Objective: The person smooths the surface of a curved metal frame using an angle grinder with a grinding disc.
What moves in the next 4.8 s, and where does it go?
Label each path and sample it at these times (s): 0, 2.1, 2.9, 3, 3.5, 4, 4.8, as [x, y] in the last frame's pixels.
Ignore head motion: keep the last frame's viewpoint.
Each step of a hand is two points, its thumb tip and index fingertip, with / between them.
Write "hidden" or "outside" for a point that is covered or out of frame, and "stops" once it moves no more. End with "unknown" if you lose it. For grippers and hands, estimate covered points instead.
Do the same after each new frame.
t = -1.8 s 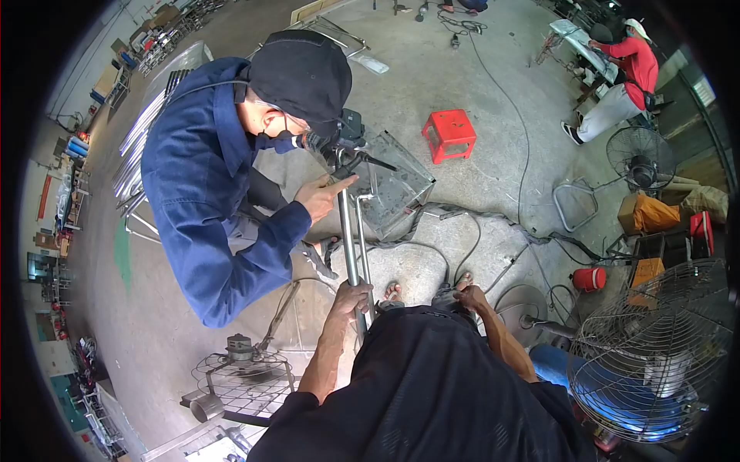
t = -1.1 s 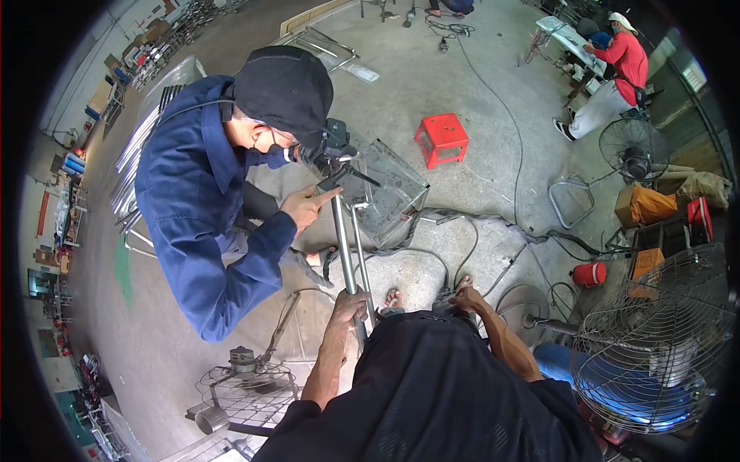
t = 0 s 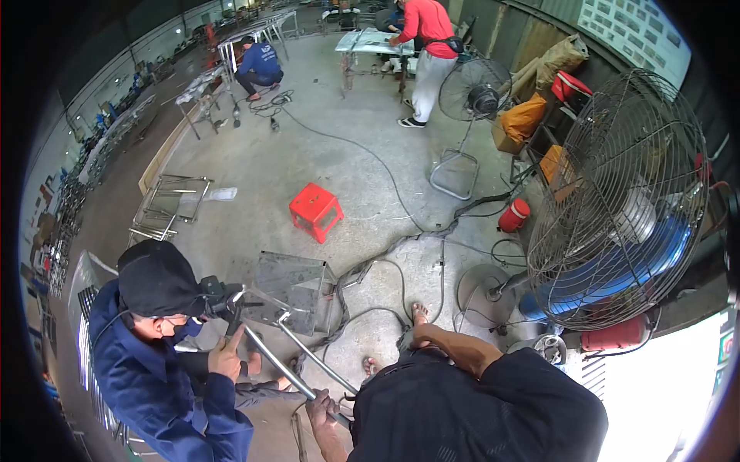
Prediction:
right hand: [406, 350]/[412, 341] [416, 344]/[427, 336] stops

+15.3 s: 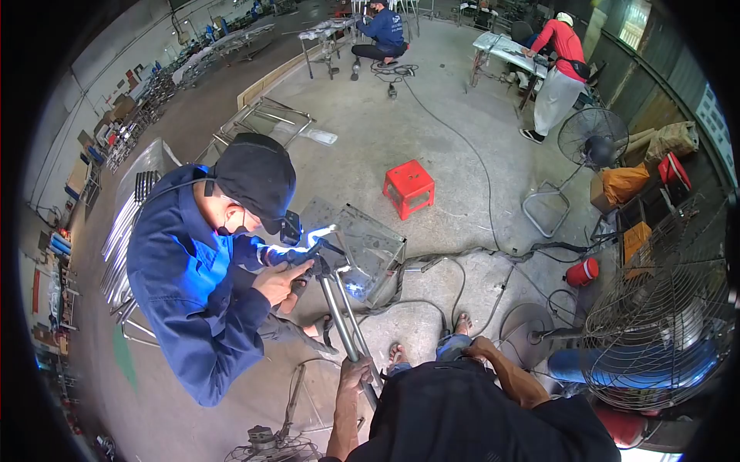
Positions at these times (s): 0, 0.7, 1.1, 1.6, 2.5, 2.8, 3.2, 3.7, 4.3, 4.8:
curved steel tube frame: [348, 343] [346, 340] [346, 337] [344, 330] [375, 386] outside outside hidden hidden hidden
left hand: [372, 359]/[361, 362] [371, 358]/[362, 360] [371, 357]/[361, 358] [370, 356]/[362, 358] [409, 418]/[399, 421] outside outside unknown
right hand: [461, 352]/[475, 350] [462, 351]/[475, 349] [463, 350]/[475, 350] [463, 349]/[476, 349] [476, 370]/[481, 371] [483, 400]/[484, 396] [491, 437]/[492, 432] outside outside outside

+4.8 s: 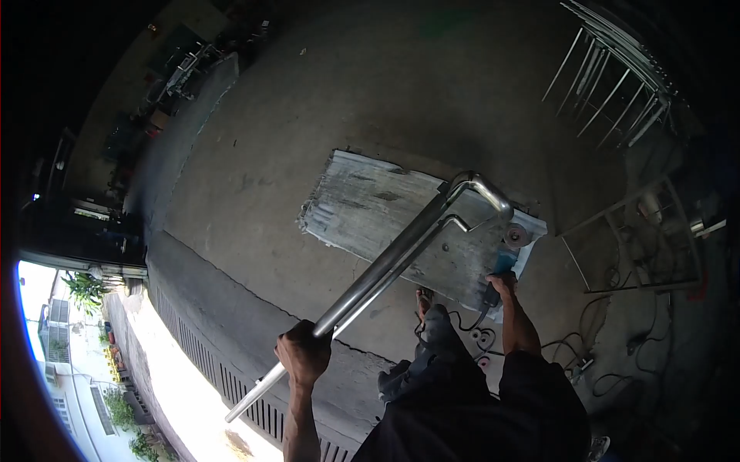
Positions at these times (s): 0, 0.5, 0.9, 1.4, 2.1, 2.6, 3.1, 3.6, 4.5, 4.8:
curved steel tube frame: [370, 281] [384, 235] [407, 240] [412, 303] [413, 310] [408, 305] stops
teal angle grinder: [505, 261] [527, 291] [502, 370] [479, 412] [479, 366] [481, 360] stops
left hand: [328, 331]/[317, 336] [335, 268]/[317, 270] [348, 288]/[334, 286] [351, 339]/[340, 333] [354, 353]/[340, 347] stops
right hand: [487, 276]/[502, 276] [506, 314]/[512, 305] [512, 393]/[505, 358] [480, 424]/[483, 399] [440, 379]/[489, 379] [443, 376]/[477, 371] [444, 375]/[474, 370] [447, 377]/[485, 363] [443, 376]/[482, 363] [441, 374]/[476, 366]

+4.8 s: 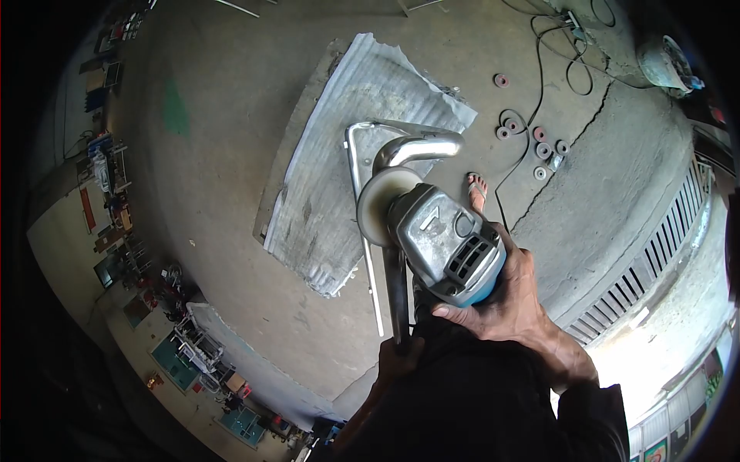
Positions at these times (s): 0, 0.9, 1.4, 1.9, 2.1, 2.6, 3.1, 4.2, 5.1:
teal angle grinder: [441, 240] [466, 222] [438, 231] [464, 240] [458, 221] [427, 225] [446, 249] [421, 224] [420, 231]
right hand: [436, 313]/[470, 230] [452, 304]/[504, 211] [428, 313]/[475, 228] [452, 318]/[495, 243] [440, 305]/[484, 233] [416, 312]/[463, 219] [431, 333]/[481, 259] [405, 315]/[456, 234] [408, 318]/[449, 243]

